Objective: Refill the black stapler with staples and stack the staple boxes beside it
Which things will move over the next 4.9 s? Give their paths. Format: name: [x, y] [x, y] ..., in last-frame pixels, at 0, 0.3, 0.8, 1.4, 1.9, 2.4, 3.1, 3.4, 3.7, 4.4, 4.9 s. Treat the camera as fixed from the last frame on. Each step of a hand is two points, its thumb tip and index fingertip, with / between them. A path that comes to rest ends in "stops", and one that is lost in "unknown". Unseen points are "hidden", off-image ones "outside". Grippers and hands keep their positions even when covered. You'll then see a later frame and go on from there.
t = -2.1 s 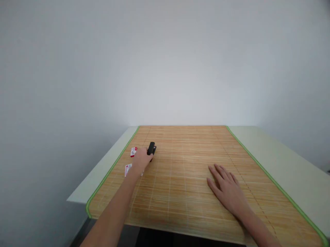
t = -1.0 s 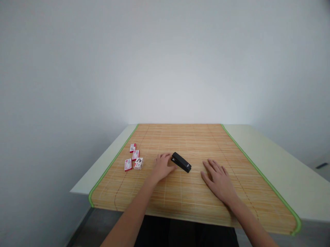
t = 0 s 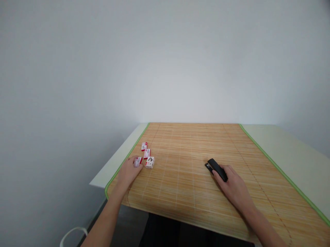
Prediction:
black stapler: [217, 169] [217, 170] [213, 172] [208, 168] [217, 171] [217, 171] [213, 170] stops
red and white staple box: [138, 162] [164, 161] [189, 172] [191, 169] [190, 169] [189, 169] [185, 169] [185, 170] [181, 171] [201, 185] [201, 186]
left hand: [142, 163]/[140, 158] [164, 166]/[165, 156] [195, 178]/[193, 165] [202, 175]/[199, 170] [202, 177]/[199, 170] [199, 175]/[197, 169] [195, 173]/[194, 166] [193, 173]/[192, 164] [180, 176]/[177, 168] [197, 190]/[196, 181] [198, 193]/[196, 182]
right hand: [216, 173]/[217, 168] [216, 172]/[217, 168] [213, 176]/[211, 169] [206, 171]/[203, 165] [236, 171]/[232, 166] [237, 176]/[233, 171] [232, 175]/[231, 169] [232, 174]/[230, 165] [235, 174]/[237, 160] [213, 190]/[213, 188] [217, 185]/[215, 191]

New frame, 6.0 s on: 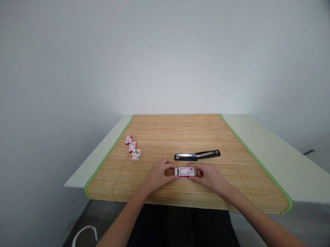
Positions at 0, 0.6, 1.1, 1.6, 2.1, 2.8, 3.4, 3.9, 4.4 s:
red and white staple box: [187, 172] [191, 171] [178, 172] [179, 171] [177, 172] [190, 169] [184, 170] stops
silver strip of staples: hidden hidden hidden hidden [179, 169] [195, 168] [187, 170] [184, 174] [188, 170]
left hand: [178, 178]/[178, 169] [176, 177]/[175, 170] [175, 178]/[175, 170] [175, 178]/[175, 169] [175, 177]/[176, 169] [175, 176]/[175, 169] [179, 176]/[181, 167] [180, 175]/[181, 167] [184, 170]/[184, 171]
right hand: [191, 177]/[188, 169] [197, 176]/[194, 166] [178, 170]/[179, 169] [180, 170]/[181, 170] [179, 171]/[178, 171] [197, 167]/[196, 168] [188, 169]/[188, 171] [186, 174]/[185, 174] [188, 171]/[184, 169]

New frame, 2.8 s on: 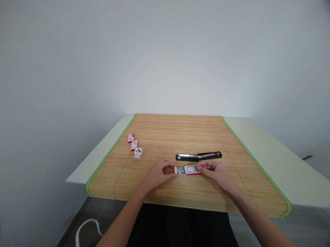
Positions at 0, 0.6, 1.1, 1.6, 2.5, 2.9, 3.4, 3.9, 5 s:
red and white staple box: [192, 169] [186, 170] stops
silver strip of staples: [196, 168] [190, 170] [186, 174] [190, 170] [183, 154] [183, 157] [183, 159] [183, 159] hidden
left hand: [177, 175]/[177, 168] [181, 176]/[183, 167] [182, 175]/[183, 167] [186, 170]/[186, 170] [181, 161]/[181, 154] [182, 164]/[180, 158] stops
right hand: [199, 167]/[197, 169] [191, 169]/[190, 171] [188, 173]/[187, 174] [190, 171]/[186, 169] [184, 153]/[184, 153] [184, 159]/[183, 158] [184, 160]/[183, 159] [183, 161]/[183, 160] [193, 151]/[190, 147]

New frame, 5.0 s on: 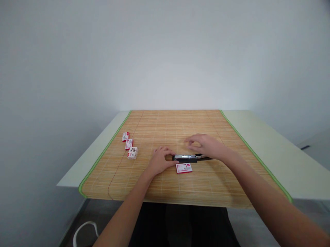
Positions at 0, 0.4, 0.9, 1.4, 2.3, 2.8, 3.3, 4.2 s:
black stapler: [196, 158] [196, 157] [184, 156] [186, 157] [196, 157] [196, 159] stops
red and white staple box: [184, 168] [184, 168] [184, 168] [184, 168] [173, 166] [191, 166] [191, 167] [196, 177]
left hand: [179, 163]/[176, 156] [179, 162]/[177, 157] [179, 162]/[177, 157] [179, 161]/[177, 152] [177, 172]/[173, 159] [193, 174]/[191, 162] [194, 177]/[190, 159] [131, 152]/[131, 140]
right hand: [190, 148]/[187, 144] [217, 156]/[213, 150] [180, 159]/[178, 157] [188, 160]/[182, 156] [194, 158]/[194, 157] [200, 161]/[195, 158] stops

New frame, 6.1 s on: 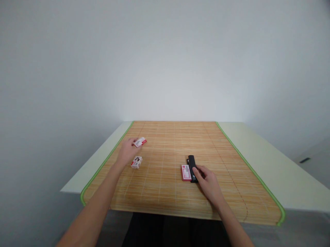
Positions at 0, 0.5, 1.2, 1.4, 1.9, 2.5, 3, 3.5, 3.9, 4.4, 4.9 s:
white staple box with red end: [140, 142] [169, 177] [172, 178] [171, 177] [174, 184] [169, 185] [171, 188] [185, 170] stops
left hand: [142, 146]/[140, 140] [167, 179]/[174, 167] [175, 188]/[172, 171] [174, 182]/[169, 176] [174, 197]/[170, 181] [173, 192]/[161, 188] [171, 199]/[175, 180] [190, 181]/[186, 165] [192, 182]/[188, 165] [190, 183]/[187, 164] [191, 189]/[189, 164]

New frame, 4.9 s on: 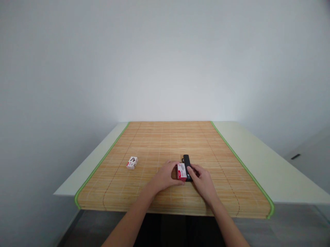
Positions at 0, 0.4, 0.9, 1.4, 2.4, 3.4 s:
small white box with black picture: [133, 163] [132, 164] [166, 159] [177, 159] [179, 159] [179, 160]
left hand: [186, 188]/[184, 164] [133, 168]/[134, 155] [168, 165]/[168, 155] [176, 162]/[178, 156] [178, 170]/[178, 164] [183, 183]/[175, 169]

